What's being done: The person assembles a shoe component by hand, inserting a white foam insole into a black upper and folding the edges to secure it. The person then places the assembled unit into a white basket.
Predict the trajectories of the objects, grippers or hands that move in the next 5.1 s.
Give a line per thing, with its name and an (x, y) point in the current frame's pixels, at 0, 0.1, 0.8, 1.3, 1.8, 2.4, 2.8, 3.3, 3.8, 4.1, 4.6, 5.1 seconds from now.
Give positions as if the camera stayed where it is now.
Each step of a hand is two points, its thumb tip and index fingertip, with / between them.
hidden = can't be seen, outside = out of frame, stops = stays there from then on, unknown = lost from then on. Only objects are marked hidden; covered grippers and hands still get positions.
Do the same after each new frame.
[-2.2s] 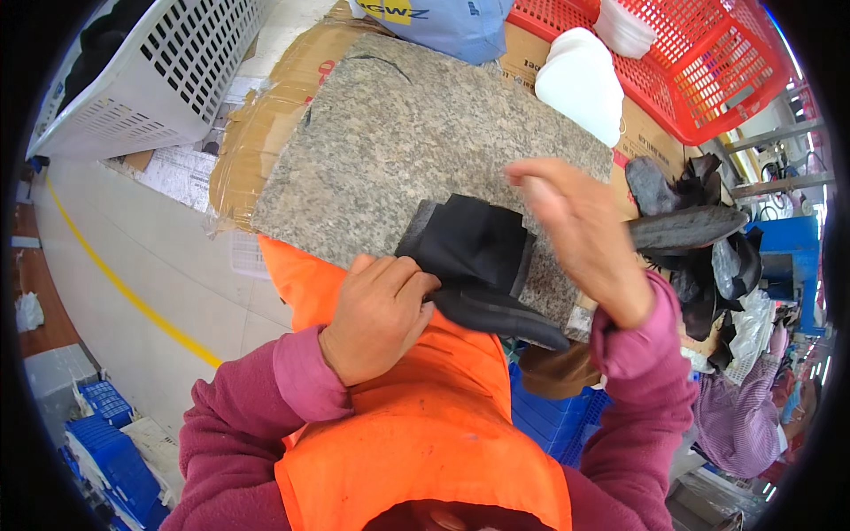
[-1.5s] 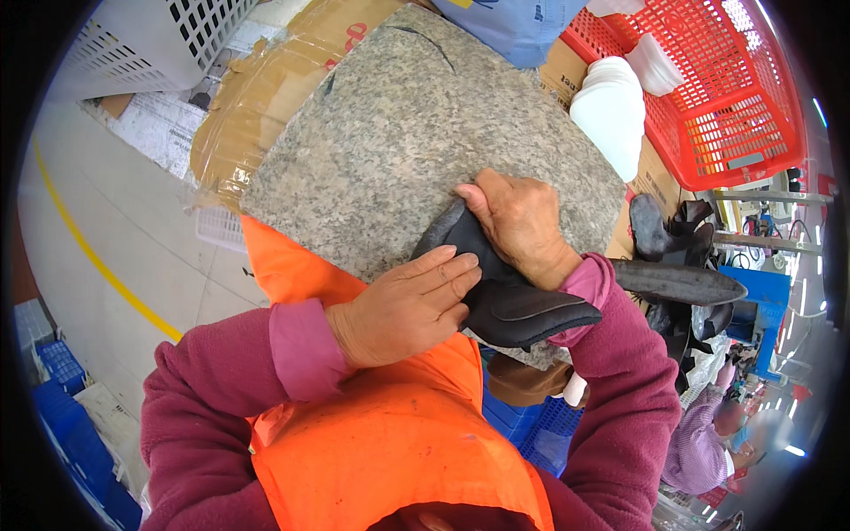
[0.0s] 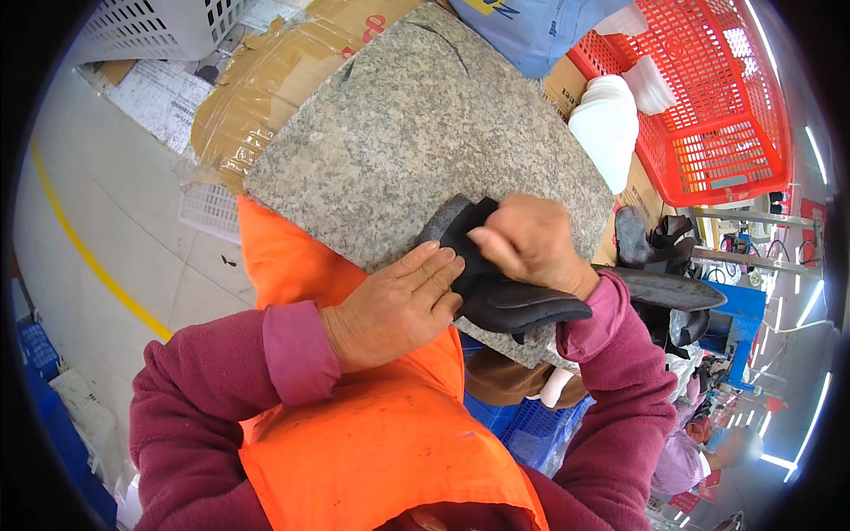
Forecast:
black padded shoe upper: (489, 279) (484, 282) (475, 287) (424, 301) (289, 328) (290, 334) (270, 337) (277, 331) (265, 326) (265, 344) (283, 341) (274, 355)
left hand: (440, 307)/(436, 296) (439, 308)/(437, 298) (414, 318)/(402, 327) (385, 314)/(361, 267) (255, 336)/(243, 310) (262, 335)/(264, 331) (234, 293)/(222, 280) (254, 275)/(252, 274) (195, 253)/(231, 260) (269, 309)/(219, 245) (297, 309)/(246, 228) (289, 309)/(241, 236)
right hand: (469, 237)/(495, 236) (455, 238)/(486, 238) (447, 279)/(489, 237) (393, 282)/(436, 253) (349, 306)/(359, 300) (297, 280)/(311, 283) (280, 275)/(296, 277) (294, 267)/(308, 265) (291, 271)/(304, 265) (282, 278)/(295, 272) (306, 267)/(313, 263) (261, 308)/(254, 260)

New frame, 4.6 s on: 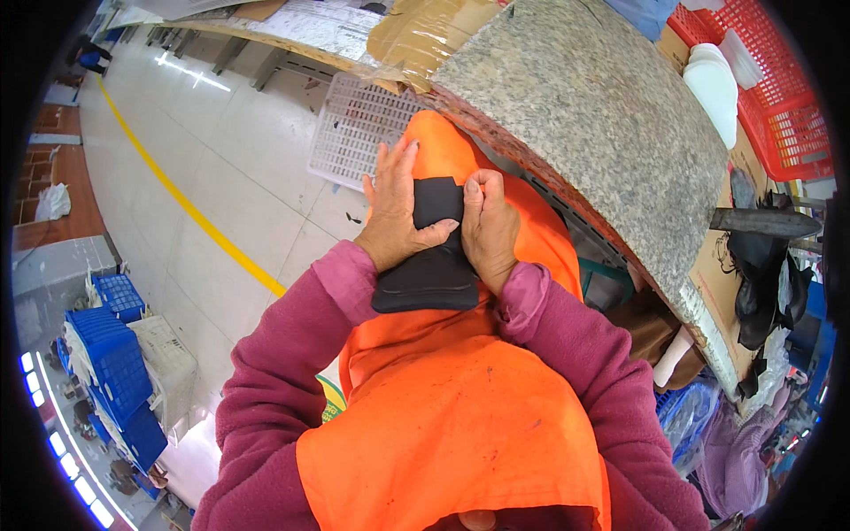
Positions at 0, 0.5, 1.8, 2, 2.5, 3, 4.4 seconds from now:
black padded shoe upper: (432, 258) (421, 269) (427, 250) (432, 254) (434, 247) (415, 264) hidden
left hand: (450, 228)/(408, 143) (442, 226)/(402, 150) (404, 311)/(377, 260) (403, 292)/(413, 266) (413, 282)/(413, 266) (382, 275)/(375, 265) (437, 280)/(445, 276)
right hand: (469, 180)/(472, 182) (416, 217)/(418, 167) (412, 209)/(405, 163) (404, 209)/(413, 178) (383, 190)/(411, 180) (394, 217)/(416, 201) unknown

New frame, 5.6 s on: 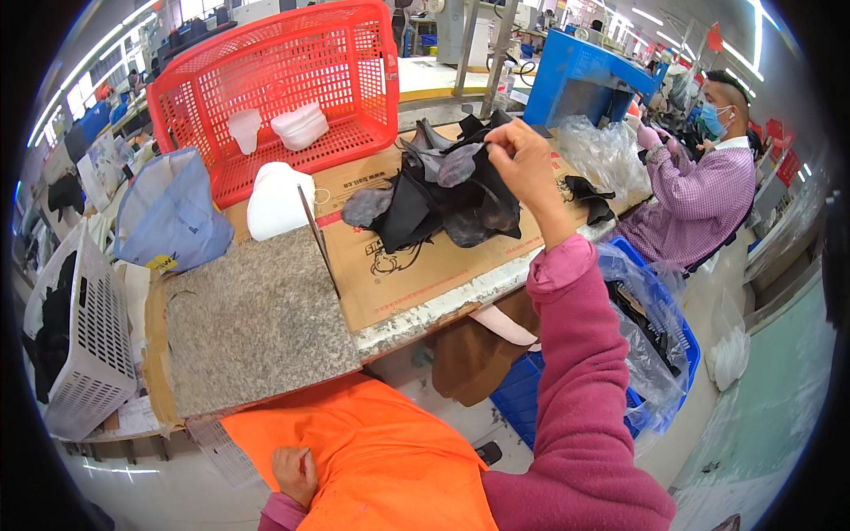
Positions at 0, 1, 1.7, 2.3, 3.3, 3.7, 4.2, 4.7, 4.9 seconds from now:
black shoe upper with grey lining: (462, 170) (323, 300) (267, 370) (206, 369) (204, 403) (181, 411) (199, 409) (192, 402) (183, 407)
white foam insole pad: (280, 203) (280, 203) (280, 203) (280, 203) (280, 203) (280, 203) (280, 200) (254, 206) (205, 238)
left hand: (308, 455)/(306, 452) (273, 311)/(334, 289) (224, 376)/(297, 346) (166, 405)/(174, 365) (153, 411)/(178, 361) (150, 438)/(157, 384) (168, 442)/(170, 395) (178, 442)/(182, 390) (173, 440)/(178, 380)
right hand: (494, 147)/(491, 142) (331, 272)/(332, 258) (293, 406)/(281, 404) (279, 452)/(249, 462) (263, 463)/(243, 461) (227, 348)/(225, 340) (280, 206)/(285, 188) (250, 191)/(254, 183) (195, 213)/(200, 194)

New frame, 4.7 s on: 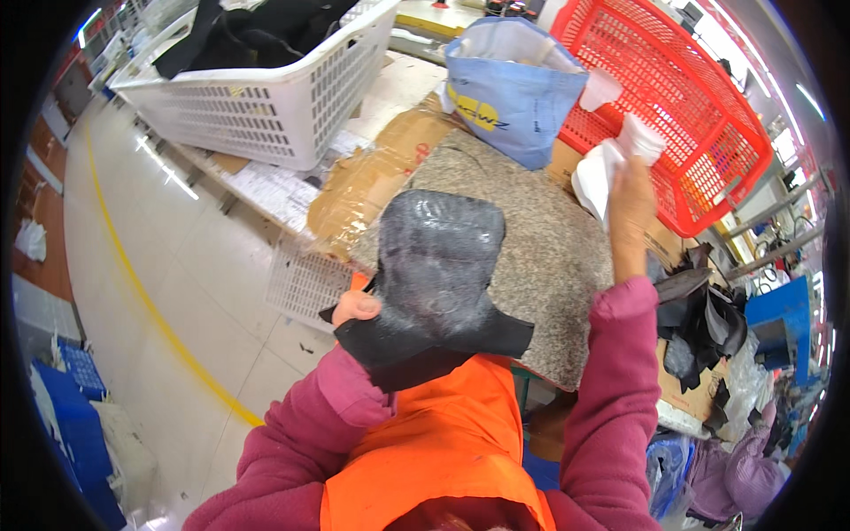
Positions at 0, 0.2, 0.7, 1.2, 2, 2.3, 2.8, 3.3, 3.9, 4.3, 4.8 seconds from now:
black shoe upper with grey lining: (433, 289) (439, 298) (435, 356) (434, 356) (426, 428) (430, 438) (458, 404) (456, 417) (450, 387) (456, 401) (462, 419)
white foam insole pad: (606, 179) (637, 205) (513, 346) (508, 356) (472, 396) (478, 402) (475, 437) (521, 456) (553, 354) (554, 364) (555, 375)
left hand: (359, 306)/(423, 261) (382, 319)/(451, 260) (447, 396)/(490, 319) (467, 379)/(493, 339) (411, 391)/(472, 349) (421, 395)/(495, 363) (457, 413)/(495, 378) (427, 417)/(464, 373) (448, 418)/(478, 371) (457, 430)/(486, 378) (475, 461)/(503, 410)
right hand: (619, 170)/(628, 169) (680, 202)/(681, 184) (566, 334)/(568, 311) (553, 355)/(562, 336) (539, 385)/(552, 384) (542, 390)/(555, 388) (546, 404)/(549, 389) (563, 412)/(546, 394) (565, 416)/(552, 397) (594, 423)/(563, 380) (626, 412)/(555, 331)

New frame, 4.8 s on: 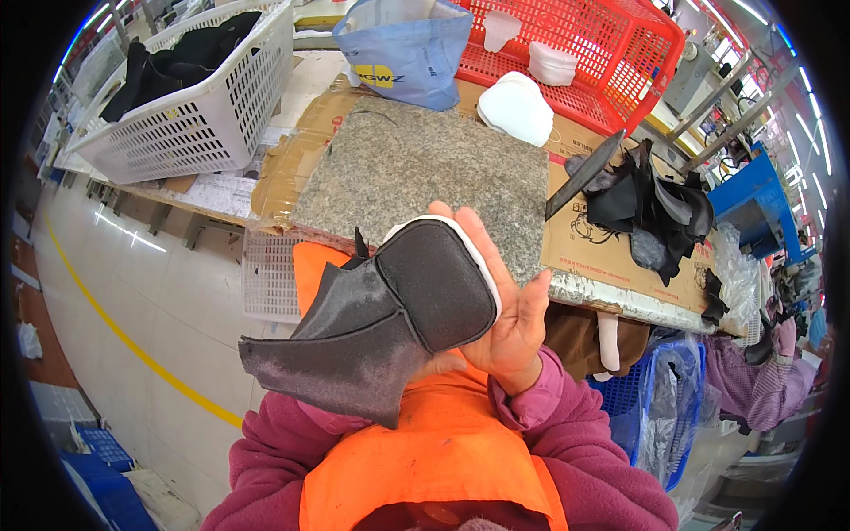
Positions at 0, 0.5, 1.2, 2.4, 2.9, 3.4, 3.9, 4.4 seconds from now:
black shoe upper with grey lining: (392, 312) (395, 306) (340, 299) (367, 368) (354, 322) (364, 317) (359, 298) (372, 310)
white foam insole pad: (474, 252) (470, 244) (392, 301) (404, 290) (389, 262) (364, 249) (404, 286) (418, 303)
left hand: (425, 361)/(435, 301) (437, 367)/(447, 316) (344, 323)/(380, 275) (338, 287)/(402, 259) (294, 283)/(386, 252) (301, 301)/(392, 256) (368, 306)/(427, 268) (428, 356)/(441, 313)
right hand: (560, 266)/(457, 209) (552, 253)/(456, 203) (440, 253)/(440, 225) (456, 229)/(437, 239) (431, 300)/(433, 255) (359, 289)/(364, 197) (420, 265)/(395, 251) (417, 275)/(423, 270)

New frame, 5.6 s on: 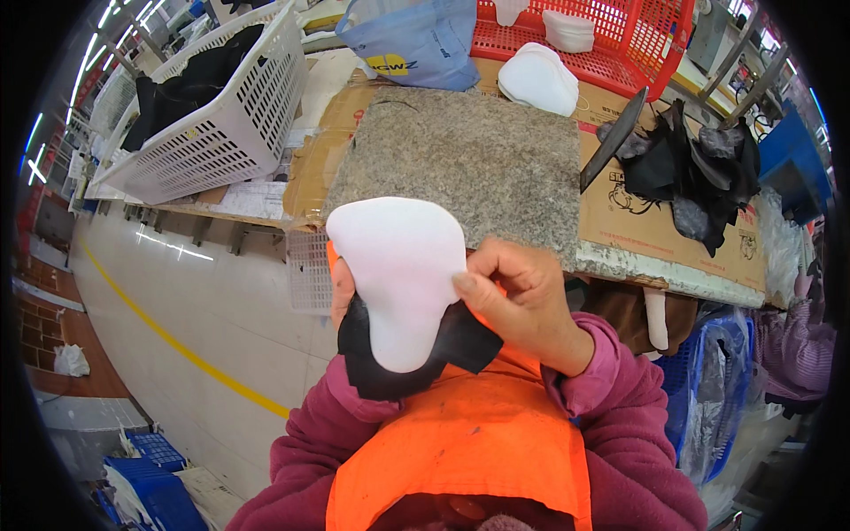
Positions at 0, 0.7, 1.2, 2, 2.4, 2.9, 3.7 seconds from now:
black shoe upper with grey lining: (398, 376) (387, 368) (377, 278) (383, 290) (402, 293) (428, 300) (422, 314)
white foam insole pad: (398, 272) (396, 259) (465, 193) (442, 193) (432, 216) (426, 239) (410, 238)
left hand: (331, 260)/(396, 220) (315, 262)/(382, 208) (389, 323)/(419, 244) (432, 273)/(430, 220) (385, 246)/(441, 234) (438, 254)/(450, 244) (426, 248)/(446, 243)
right hand: (455, 282)/(462, 287) (450, 259)/(456, 268) (502, 209)/(466, 203) (487, 220)/(476, 208) (490, 218)/(471, 199) (474, 239)/(474, 245) (456, 244)/(441, 225)

